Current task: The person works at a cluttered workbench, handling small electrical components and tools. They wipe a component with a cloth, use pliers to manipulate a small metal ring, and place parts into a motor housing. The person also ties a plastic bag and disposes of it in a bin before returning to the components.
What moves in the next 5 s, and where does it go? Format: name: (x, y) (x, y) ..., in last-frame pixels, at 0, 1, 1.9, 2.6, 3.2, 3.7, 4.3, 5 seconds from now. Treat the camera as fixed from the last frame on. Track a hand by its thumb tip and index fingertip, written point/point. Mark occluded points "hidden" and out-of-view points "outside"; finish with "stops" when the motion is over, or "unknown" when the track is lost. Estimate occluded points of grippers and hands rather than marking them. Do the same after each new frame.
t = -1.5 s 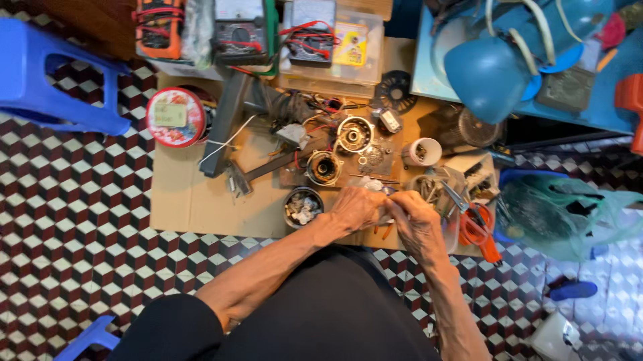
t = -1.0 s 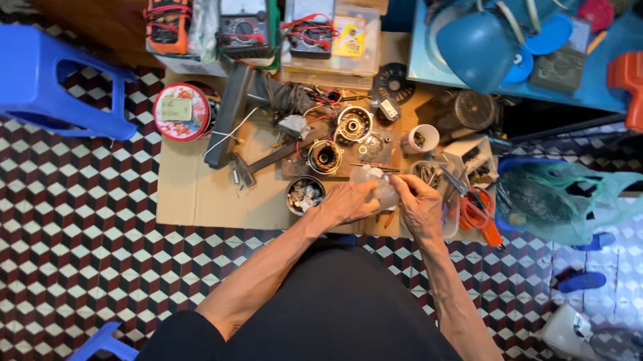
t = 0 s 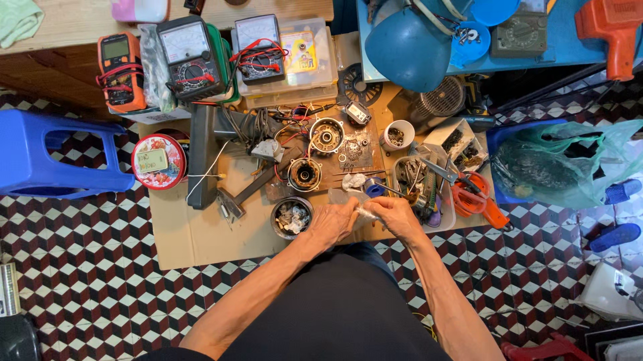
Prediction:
clear plastic bag: (362, 212) (360, 207) (343, 194) (343, 190) (346, 178) (342, 181) (344, 183) (344, 186)
small shiny metal bushing: hidden hidden (308, 185) (313, 166) (310, 164) (302, 170) (303, 177) (307, 182)
small metal ring: hidden hidden hidden (368, 118) (384, 111) hidden hidden hidden
left hand: (356, 214)/(352, 209) (349, 202)/(352, 199) (326, 190)/(320, 194) (322, 176)/(314, 176) (318, 169)/(312, 173) (308, 176)/(299, 186) (305, 183)/(301, 186) (311, 188)/(307, 187)
right hand: (369, 205)/(364, 208) (361, 204)/(356, 211) (360, 137)/(365, 128) (375, 121)/(369, 113) (391, 113)/(382, 104) (345, 199)/(347, 185) (325, 193)/(327, 188) (357, 203)/(360, 204)

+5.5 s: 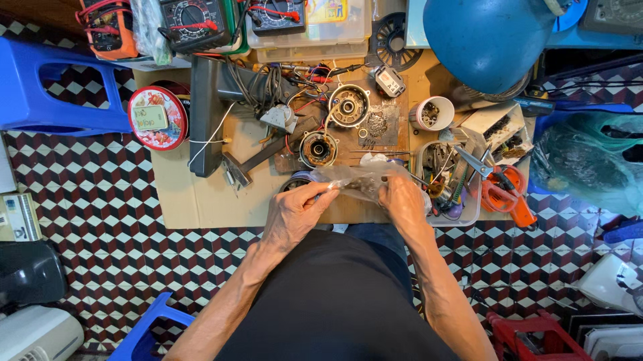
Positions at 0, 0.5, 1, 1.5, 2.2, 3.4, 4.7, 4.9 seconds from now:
clear plastic bag: (364, 183) (378, 185) (372, 177) (419, 181) (516, 189) (443, 188) (363, 176) (363, 184)
small shiny metal bushing: (333, 186) (326, 177) (339, 184) hidden hidden outside (330, 6) (330, 6)
left hand: (333, 196)/(332, 186) (325, 188)/(326, 175) (336, 195)/(336, 186) (412, 223)/(412, 209) (378, 155)/(379, 142) (340, 0)/outside (328, 159)/(342, 159) (336, 163)/(344, 165)
right hand: (385, 188)/(388, 184) (343, 164)/(341, 166) (370, 199)/(374, 191) (388, 226)/(385, 217) (539, 206)/(536, 198) (464, 213)/(464, 207) (394, 167)/(390, 175) (398, 177)/(393, 177)

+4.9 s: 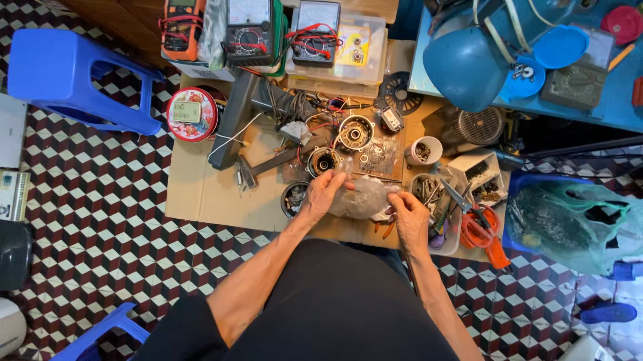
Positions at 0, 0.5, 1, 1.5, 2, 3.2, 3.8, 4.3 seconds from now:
clear plastic bag: (362, 199) (362, 202) (363, 199) (362, 205) (364, 207) (358, 222) (360, 235) (524, 302)
left hand: (342, 175)/(348, 181) (356, 193)/(362, 193) (360, 189)/(365, 194) (360, 220)/(368, 212) (368, 196)/(369, 208) (347, 233)/(359, 228) (356, 238)/(364, 233) (533, 327)/(566, 310)
right hand: (392, 196)/(388, 198) (381, 208)/(380, 207) (363, 212)/(362, 207) (371, 199)/(369, 195) (370, 211)/(365, 214) (370, 205)/(370, 207) (370, 233)/(370, 222) (500, 293)/(510, 280)

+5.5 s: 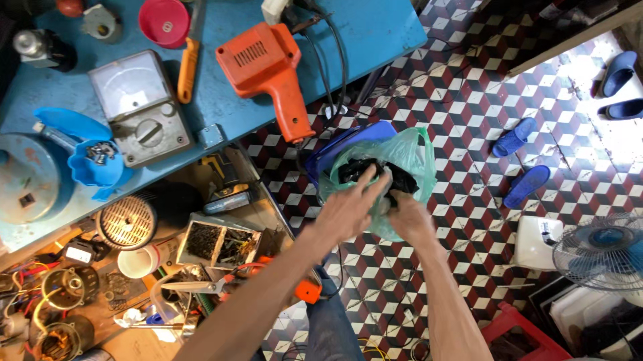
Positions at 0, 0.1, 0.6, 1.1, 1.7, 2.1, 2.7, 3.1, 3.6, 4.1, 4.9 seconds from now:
green plastic trash bag: (387, 180) (388, 187) (402, 180) (378, 181) (376, 182) (377, 184) (380, 177) (386, 180) (395, 178) (383, 188) (394, 184)
left hand: (362, 221)/(382, 177) (350, 210)/(374, 166) (356, 191)/(359, 189) (396, 229)/(397, 179) (392, 203)/(392, 198) (373, 175)/(381, 183) (381, 209)/(416, 175) (401, 196)/(392, 192) (404, 186)/(387, 193) (392, 124)/(379, 133) (400, 142)/(402, 142)
right hand: (395, 211)/(394, 197) (423, 190)/(428, 180) (475, 158)/(467, 174) (406, 211)/(410, 202) (402, 196)/(399, 198) (411, 188)/(411, 181) (411, 201)/(398, 193) (409, 202)/(405, 195) (403, 200)/(404, 198) (374, 244)/(374, 245) (406, 190)/(395, 178)

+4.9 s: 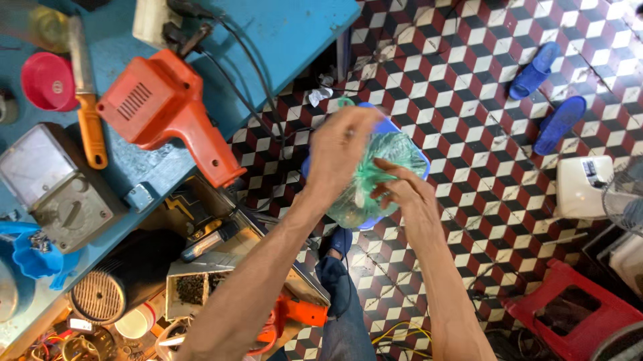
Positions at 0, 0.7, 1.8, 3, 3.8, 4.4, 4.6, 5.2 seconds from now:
green plastic trash bag: (374, 178) (376, 176) (372, 175) (375, 175) (320, 201) stops
left hand: (369, 127)/(374, 126) (372, 178)/(373, 168) (359, 181)/(357, 185) (360, 147)/(362, 152) outside outside outside outside
right hand: (390, 183)/(376, 169) (381, 213)/(374, 190) (371, 190)/(366, 185) (378, 239)/(379, 222) outside outside outside outside

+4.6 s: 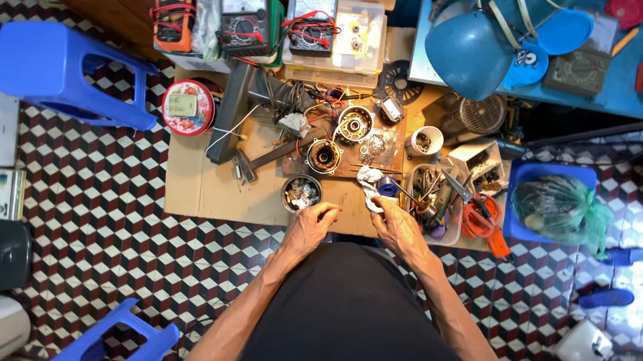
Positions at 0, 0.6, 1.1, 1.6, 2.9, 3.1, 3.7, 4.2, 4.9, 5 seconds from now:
small shiny metal bushing: (357, 45) (357, 45) (357, 45) (357, 45) (340, 85) (321, 135) (327, 134) (326, 150) (326, 157) (324, 156)
left hand: (334, 210)/(336, 208) (309, 158)/(312, 156) (327, 137)/(327, 135) (337, 124)/(336, 125) (340, 99)/(333, 95) (322, 148)/(317, 143) (329, 146)/(324, 143) (323, 162)/(320, 159) (324, 170)/(323, 167) (323, 168)/(322, 164)
right hand: (375, 214)/(374, 199) (372, 228)/(375, 218) (372, 176)/(374, 168) (376, 189)/(377, 184) (373, 160)/(371, 162) (366, 146)/(372, 145) (374, 157)/(377, 155) (366, 165)/(373, 161) (358, 160)/(366, 156) (363, 155)/(368, 150)

